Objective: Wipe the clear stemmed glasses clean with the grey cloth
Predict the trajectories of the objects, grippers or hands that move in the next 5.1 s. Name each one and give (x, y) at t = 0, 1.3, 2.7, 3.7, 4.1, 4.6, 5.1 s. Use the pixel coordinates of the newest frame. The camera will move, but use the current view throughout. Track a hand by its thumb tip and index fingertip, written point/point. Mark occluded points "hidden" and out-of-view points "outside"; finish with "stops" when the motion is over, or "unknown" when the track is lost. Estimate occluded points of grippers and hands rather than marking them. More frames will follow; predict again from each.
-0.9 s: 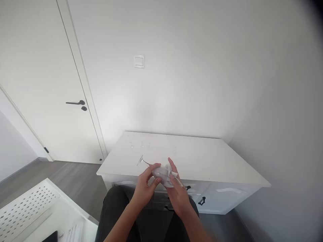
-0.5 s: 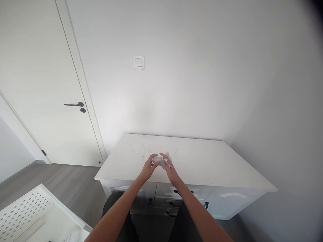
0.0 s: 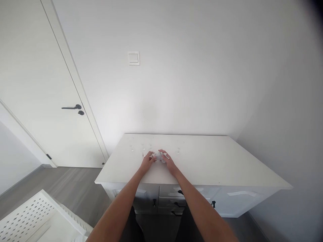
grey cloth: (160, 157) (162, 155) (167, 154) stops
left hand: (156, 156)/(156, 154) (156, 156)/(156, 154) (157, 158)/(154, 152) (157, 159)/(154, 163) stops
right hand: (162, 154)/(160, 151) (161, 156)/(160, 152) (167, 153)/(166, 151) (171, 150)/(166, 150) (169, 150)/(166, 148) (157, 159)/(156, 150) (160, 156)/(157, 157)

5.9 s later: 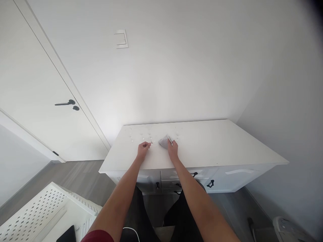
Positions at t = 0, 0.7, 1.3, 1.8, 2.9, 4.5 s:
grey cloth: (166, 142) (165, 143) (160, 142) (158, 137) (157, 140) (161, 142)
right hand: (169, 139)/(169, 137) (160, 145)/(162, 140) (164, 137)/(161, 138) (159, 142)/(155, 137) (157, 137)/(157, 134) (162, 136)/(161, 134)

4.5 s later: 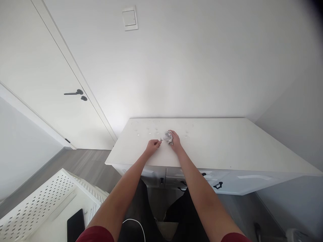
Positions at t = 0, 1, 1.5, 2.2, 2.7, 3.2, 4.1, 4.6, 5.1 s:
grey cloth: (168, 138) (183, 135) (166, 137) (164, 135) (158, 139) (158, 138) (159, 137) (159, 140) (160, 142)
clear stemmed glass: (163, 139) (164, 139) (162, 139) (161, 139) (157, 141) stops
left hand: (161, 142)/(158, 147) (161, 141)/(158, 147) (161, 141)/(159, 146) (162, 141)/(159, 145) (158, 142)/(160, 140) (157, 144)/(158, 145) (159, 142)/(160, 144) (153, 135)/(155, 132) (153, 135)/(155, 135)
right hand: (170, 132)/(169, 130) (186, 132)/(190, 129) (171, 130)/(165, 130) (168, 130)/(160, 130) (156, 137)/(156, 135) (156, 138)/(156, 134) (160, 139)/(158, 134) (157, 139)/(158, 141) (157, 139)/(160, 139)

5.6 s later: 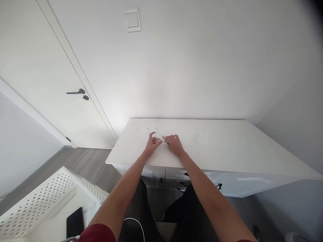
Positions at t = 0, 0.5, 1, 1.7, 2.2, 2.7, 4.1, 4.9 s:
grey cloth: (166, 140) (170, 141) (171, 143) (171, 139) (170, 139) (170, 139) (169, 139) (171, 134)
left hand: (162, 140)/(157, 134) (163, 140)/(161, 136) (164, 150)/(160, 145) (163, 146)/(160, 138) (161, 141)/(159, 135) (161, 142)/(159, 133) (162, 142)/(160, 136) (159, 138)/(158, 137)
right hand: (167, 142)/(166, 142) (168, 141)/(173, 139) (168, 143)/(172, 141) (169, 140)/(170, 137) (168, 142)/(169, 139) (169, 142)/(169, 139) (168, 142)/(166, 139) (172, 135)/(172, 129)

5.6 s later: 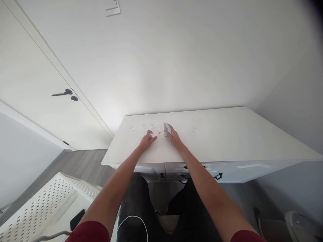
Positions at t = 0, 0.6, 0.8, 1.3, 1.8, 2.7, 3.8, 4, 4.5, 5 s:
left hand: (157, 136)/(154, 135) (158, 139)/(155, 135) (158, 139)/(156, 135) (157, 137)/(155, 138) (157, 136)/(152, 140) stops
right hand: (167, 131)/(166, 124) (168, 128)/(166, 130) (169, 128)/(168, 132) (167, 131)/(166, 131) (166, 132)/(166, 133) (163, 133)/(166, 135) (164, 133)/(172, 137) (166, 130)/(172, 136) (170, 127)/(169, 129) (165, 132)/(164, 128)

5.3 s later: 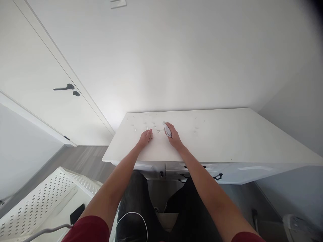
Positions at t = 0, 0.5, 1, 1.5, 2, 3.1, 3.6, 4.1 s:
grey cloth: (168, 130) (171, 131) (166, 137) (165, 138) (165, 137) (177, 132) stops
clear stemmed glass: (159, 131) (159, 131) (159, 131) (160, 130) (161, 129) (185, 124) stops
right hand: (166, 131)/(165, 123) (168, 130)/(170, 133) (168, 136)/(163, 137) (167, 137)/(161, 135) (166, 137)/(162, 131) (178, 134)/(179, 131) (179, 134)/(182, 132) (180, 134)/(183, 131)

